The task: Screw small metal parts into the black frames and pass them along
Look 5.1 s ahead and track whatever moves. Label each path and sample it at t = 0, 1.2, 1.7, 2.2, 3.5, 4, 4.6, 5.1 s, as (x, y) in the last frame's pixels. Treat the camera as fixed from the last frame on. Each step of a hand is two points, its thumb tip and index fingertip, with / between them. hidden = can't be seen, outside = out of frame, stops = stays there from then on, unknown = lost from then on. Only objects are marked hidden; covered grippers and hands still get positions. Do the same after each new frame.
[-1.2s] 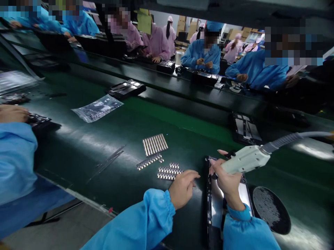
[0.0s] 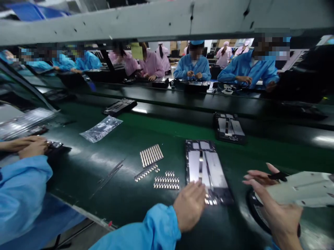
white electric screwdriver: (300, 190) hidden hidden outside outside (270, 180) (224, 163) (221, 168)
black frame with silver panels: (207, 172) (145, 111) stops
black frame with silver panels: (229, 127) (235, 120) (224, 179) hidden (224, 211) stops
left hand: (209, 204)/(209, 191) (220, 128)/(219, 123) (205, 191)/(208, 191) unknown

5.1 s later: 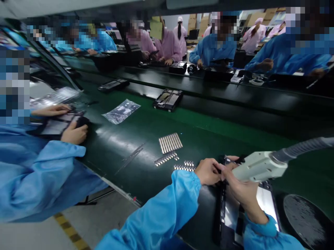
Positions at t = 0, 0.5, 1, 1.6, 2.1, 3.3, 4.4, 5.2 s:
white electric screwdriver: (257, 168) outside outside outside outside (277, 165) (267, 160) hidden
left hand: (224, 182)/(223, 173) (186, 168)/(186, 158) (197, 168)/(192, 163) (207, 180)/(209, 179) (218, 187)/(220, 190) (216, 171)/(217, 173) (220, 173)/(216, 174) (224, 187)/(226, 186)
right hand: (222, 165)/(227, 169) (276, 176)/(290, 162) (319, 182)/outside (302, 176)/(312, 173) (323, 183)/outside (235, 161)/(243, 153) (228, 157)/(236, 150) unknown

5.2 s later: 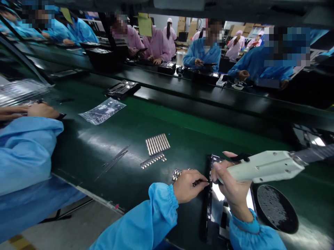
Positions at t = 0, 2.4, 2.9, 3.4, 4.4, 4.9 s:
white electric screwdriver: hidden (243, 181) hidden hidden outside outside
black frame with silver panels: (230, 203) (197, 111) (181, 105) stops
black frame with silver panels: (311, 139) (311, 139) (299, 136) (269, 139) (233, 211) (240, 216)
left hand: (208, 184)/(210, 183) (233, 139)/(238, 133) (265, 142)/(274, 136) (231, 140)/(243, 134) outside/(218, 244) (212, 237)/(222, 233)

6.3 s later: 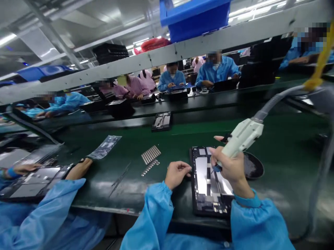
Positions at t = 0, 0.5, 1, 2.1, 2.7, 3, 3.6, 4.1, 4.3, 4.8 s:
white electric screwdriver: (241, 139) (205, 137) (200, 138) (227, 132) (260, 138) (257, 139) (241, 140) (202, 135) stops
left hand: (192, 168)/(190, 170) (195, 164)/(195, 162) (196, 164)/(194, 162) (183, 171)/(182, 163) (182, 165)/(180, 166) (182, 164)/(180, 168) (189, 174)/(192, 175) (187, 168)/(190, 167) stops
right hand: (210, 148)/(215, 138) (187, 146)/(191, 137) (183, 149)/(186, 141) (202, 142)/(207, 133) (235, 140)/(242, 137) (234, 141)/(240, 138) (216, 140)/(224, 133) (185, 145)/(190, 139) (185, 146)/(190, 138) (185, 147)/(189, 145)

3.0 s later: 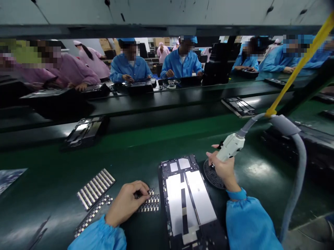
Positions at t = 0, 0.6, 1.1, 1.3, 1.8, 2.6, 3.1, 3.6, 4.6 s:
white electric screwdriver: (230, 148) (223, 166) (173, 154) (173, 154) (173, 157) (179, 155) stops
left hand: (149, 193)/(147, 200) (159, 203)/(163, 203) (157, 194)/(160, 191) (157, 194)/(161, 191) (156, 193)/(160, 189) (168, 199)/(168, 197) stops
right hand: (208, 151)/(213, 147) (191, 165)/(200, 151) (150, 170)/(157, 158) (150, 171)/(157, 156) (151, 172)/(156, 167) (155, 171)/(162, 154) stops

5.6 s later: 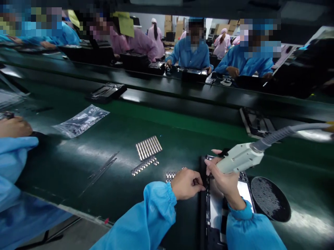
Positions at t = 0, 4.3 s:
white electric screwdriver: (239, 159) (302, 176)
right hand: (209, 158)/(214, 155) (270, 167)/(275, 165)

